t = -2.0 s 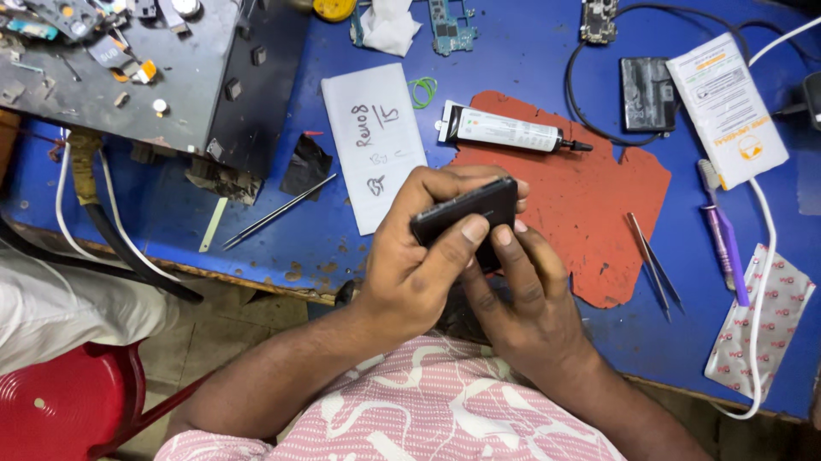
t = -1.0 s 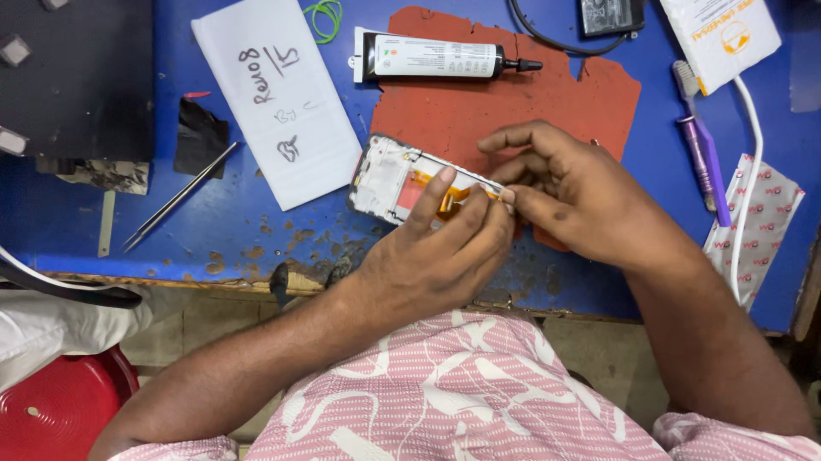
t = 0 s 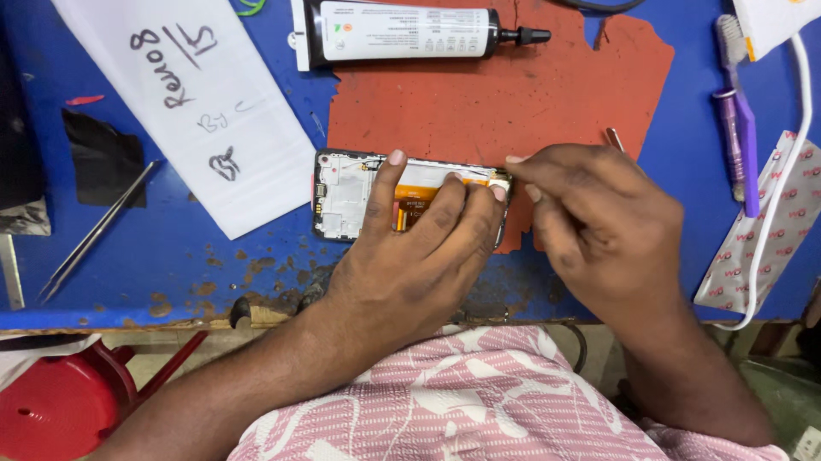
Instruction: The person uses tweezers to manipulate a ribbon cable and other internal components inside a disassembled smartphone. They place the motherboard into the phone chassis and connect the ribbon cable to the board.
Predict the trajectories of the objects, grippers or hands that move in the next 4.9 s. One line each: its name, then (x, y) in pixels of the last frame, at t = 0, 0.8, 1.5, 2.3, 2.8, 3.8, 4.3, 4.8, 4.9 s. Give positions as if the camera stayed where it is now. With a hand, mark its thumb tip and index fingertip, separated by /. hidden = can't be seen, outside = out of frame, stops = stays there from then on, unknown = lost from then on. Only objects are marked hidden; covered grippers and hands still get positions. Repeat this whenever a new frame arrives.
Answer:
open smartphone chassis: (412, 200) (433, 206) stops
left hand: (465, 254)/(483, 203) (469, 248)/(480, 200) (473, 244)/(478, 208) (476, 240)/(476, 194) (472, 243)/(474, 206) (477, 246)/(484, 197) (482, 267)/(487, 217) (494, 269)/(498, 246) (490, 275)/(496, 246)
right hand: (548, 195)/(526, 168) (510, 196)/(502, 165) (544, 184)/(518, 159) (522, 190)/(506, 169) (503, 197)/(499, 165) (516, 213)/(507, 172) (561, 209)/(544, 171) (562, 227)/(549, 211) (558, 235)/(548, 224)

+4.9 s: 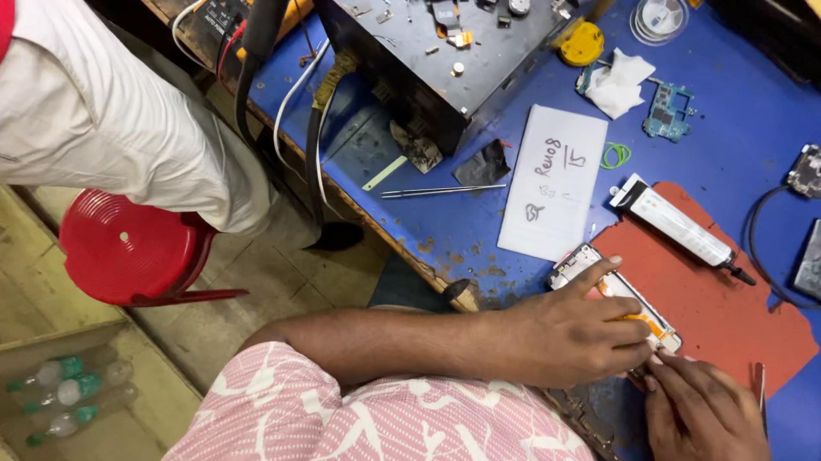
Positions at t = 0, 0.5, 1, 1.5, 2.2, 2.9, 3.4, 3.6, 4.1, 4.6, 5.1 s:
left hand: (626, 365)/(642, 349) (610, 369)/(622, 354) (628, 360)/(665, 341) (622, 358)/(652, 325) (613, 336)/(630, 317) (631, 340)/(643, 325) (642, 348)/(656, 330) (640, 347)/(655, 331) (634, 346)/(654, 333) (636, 350)/(652, 341) (618, 355)/(642, 348)
right hand: (654, 381)/(657, 366) (649, 380)/(656, 362) (691, 387)/(706, 367) (679, 382)/(694, 349) (660, 381)/(659, 353) (656, 385)/(648, 362) (647, 384)/(647, 365) (645, 384)/(648, 366) (648, 388)/(648, 359) (657, 384)/(661, 373) (650, 397)/(652, 370)

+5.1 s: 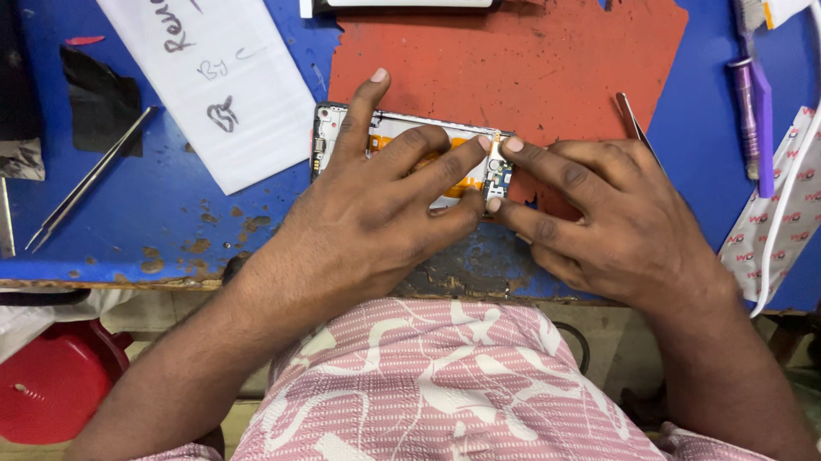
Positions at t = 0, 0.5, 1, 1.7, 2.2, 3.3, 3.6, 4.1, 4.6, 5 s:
left hand: (447, 224)/(463, 199) (451, 220)/(461, 200) (448, 230)/(459, 207) (397, 245)/(411, 220) (399, 242)/(408, 219) (457, 210)/(475, 189) (444, 218)/(487, 196) (457, 224)/(484, 191) (466, 242)/(485, 209) (467, 244)/(490, 215)
right hand: (525, 233)/(499, 208) (527, 235)/(499, 214) (532, 254)/(513, 214) (550, 247)/(533, 209) (558, 225)/(546, 182) (522, 242)/(518, 214) (525, 243)/(513, 209) (535, 209)/(546, 156) (507, 231)/(526, 148) (511, 227)/(532, 153)

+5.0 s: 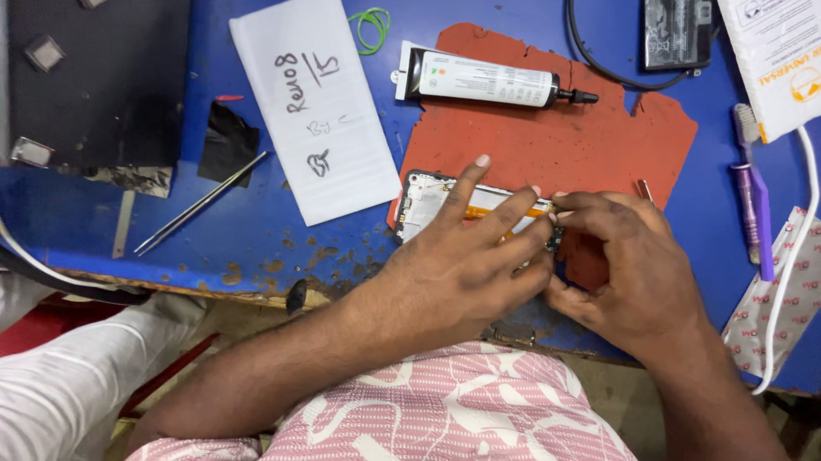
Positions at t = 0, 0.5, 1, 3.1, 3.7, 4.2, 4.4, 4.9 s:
phone motherboard: hidden hidden hidden hidden (559, 159) (495, 203) (554, 177) (432, 268)
left hand: (507, 287)/(530, 263) (506, 282)/(531, 254) (471, 257)/(487, 209) (436, 188)/(434, 167) (479, 176)/(476, 145) (507, 180)/(495, 166) (422, 160)/(425, 140) (445, 319)/(452, 222)
right hand: (543, 277)/(569, 214) (551, 270)/(559, 235) (556, 274)/(563, 234) unknown

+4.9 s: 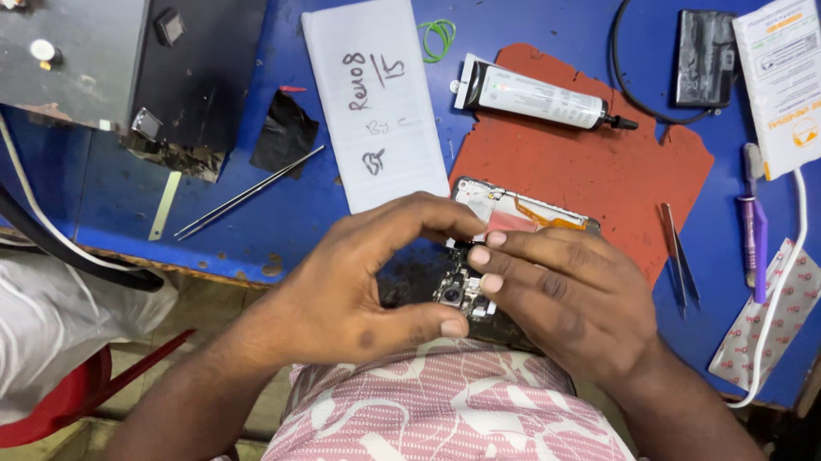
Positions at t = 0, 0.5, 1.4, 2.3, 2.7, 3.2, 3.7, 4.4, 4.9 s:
phone motherboard: (467, 278) (412, 230) (395, 210) (464, 208) (472, 213) (464, 205) (447, 202) stops
left hand: (461, 329)/(470, 228) (436, 291)/(413, 183) (421, 266)/(394, 165) (459, 260)/(464, 201) (458, 259)/(471, 203) (448, 254)/(460, 187) (423, 238)/(425, 213) (418, 235)/(422, 223) (416, 238)/(422, 226)
right hand: (493, 292)/(500, 271) (549, 185)/(559, 169) (472, 204)/(477, 179) (481, 172)/(501, 162) (478, 173)/(496, 163) (480, 175)/(492, 157) (462, 196)/(453, 162) (449, 208)/(450, 159) (446, 212)/(456, 164)

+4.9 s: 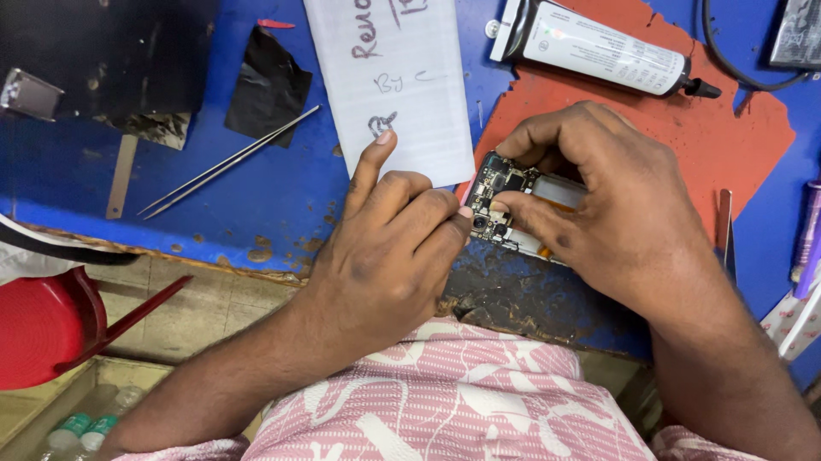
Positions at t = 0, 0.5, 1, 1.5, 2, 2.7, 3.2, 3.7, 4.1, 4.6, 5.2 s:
phone motherboard: (502, 200) (498, 199) (499, 200) (496, 200) (493, 200) (493, 184) stops
metal tweezers: (726, 243) (726, 243) (726, 243) (726, 243) (726, 243) (726, 243) (726, 243) (726, 243) (726, 243) (704, 220) (670, 183)
left hand: (454, 236)/(463, 222) (456, 233)/(458, 224) (456, 234)/(458, 222) (453, 240)/(459, 225) (455, 238)/(456, 226) (449, 245)/(449, 236) (460, 234)/(505, 175) (484, 241)/(490, 207) (485, 242)/(489, 212) (480, 243)/(493, 204) (489, 249)/(496, 197)
right hand: (493, 206)/(514, 150) (498, 206)/(522, 151) (494, 212)/(529, 153) (495, 213)/(536, 161) (496, 216)/(537, 164) (492, 225)/(532, 176) (501, 217)/(531, 150) (695, 176)/(715, 154) (700, 270)/(747, 243) (740, 246)/(755, 222) (593, 177)/(628, 156)

